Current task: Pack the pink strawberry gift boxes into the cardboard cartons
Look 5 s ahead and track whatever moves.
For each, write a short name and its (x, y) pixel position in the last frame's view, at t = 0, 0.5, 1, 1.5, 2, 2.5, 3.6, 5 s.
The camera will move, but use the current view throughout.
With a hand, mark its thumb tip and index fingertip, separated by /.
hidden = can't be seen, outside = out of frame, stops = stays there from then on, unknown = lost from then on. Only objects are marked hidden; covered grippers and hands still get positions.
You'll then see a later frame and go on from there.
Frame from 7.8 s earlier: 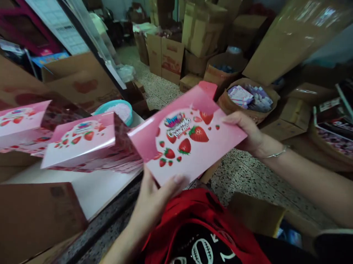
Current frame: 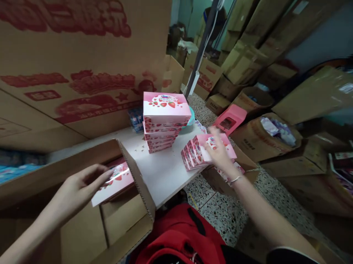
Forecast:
stack of pink strawberry gift boxes: (212, 149) (212, 148) (112, 184) (37, 222) (52, 221) (38, 223) (51, 217) hidden
stack of pink strawberry gift boxes: (190, 159) (190, 159) (190, 159) (190, 159) (190, 159) (190, 159) (190, 159) (197, 155)
left hand: (114, 174)/(113, 174) (220, 145)/(211, 143) (45, 239)/(48, 214) outside (38, 239)/(65, 240) unknown
right hand: (202, 142)/(206, 127) (226, 142)/(220, 145) (160, 182)/(145, 176) (34, 216)/(69, 187) (47, 218)/(80, 186) (47, 208)/(66, 194) (48, 196)/(57, 188) (206, 134)/(206, 132)

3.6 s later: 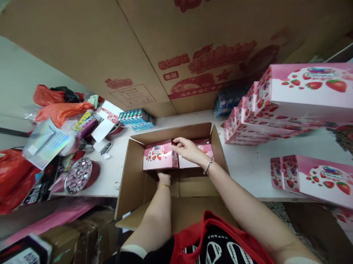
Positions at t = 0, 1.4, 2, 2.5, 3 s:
stack of pink strawberry gift boxes: (160, 156) hidden (164, 149) stops
stack of pink strawberry gift boxes: (320, 180) (339, 178) (312, 180) (240, 193) (163, 173)
right hand: (170, 147)/(172, 144) outside outside/(346, 177) outside/(327, 210) (166, 169)/(164, 174)

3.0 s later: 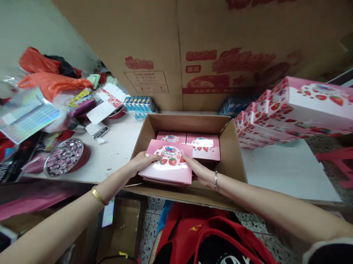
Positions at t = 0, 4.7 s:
stack of pink strawberry gift boxes: (314, 106) (204, 173)
left hand: (164, 157)/(160, 160) (206, 174)/(191, 164)
right hand: (182, 152)/(177, 158) (230, 152)/(233, 132)

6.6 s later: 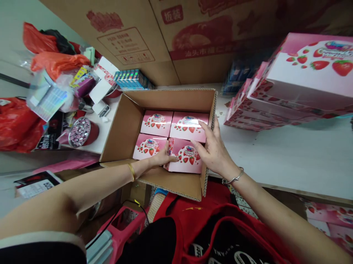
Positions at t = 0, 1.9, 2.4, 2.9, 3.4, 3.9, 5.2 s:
left hand: (180, 158)/(169, 139) (201, 153)/(205, 147) unknown
right hand: (193, 140)/(197, 120) (191, 139)/(193, 127) (191, 139)/(193, 127) (192, 137)/(193, 125) (192, 139)/(193, 126) (192, 143)/(193, 130) (190, 142)/(191, 130)

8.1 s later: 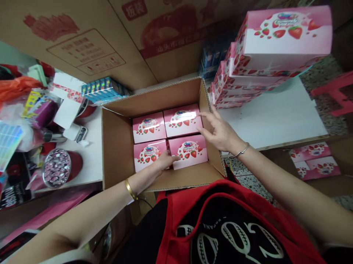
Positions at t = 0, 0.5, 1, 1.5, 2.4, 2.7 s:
stack of pink strawberry gift boxes: (188, 151) (189, 150) (188, 151) (189, 153) (180, 155) (180, 156)
left hand: (182, 157)/(177, 155) (182, 148)/(178, 140) (195, 155)/(185, 138) (188, 147)/(188, 143) (197, 174)/(196, 166) (167, 172)/(161, 154)
right hand: (200, 128)/(198, 115) (201, 126)/(198, 114) (201, 127)/(199, 115) (201, 127)/(198, 115) (175, 157)/(170, 146) (172, 158)/(167, 145)

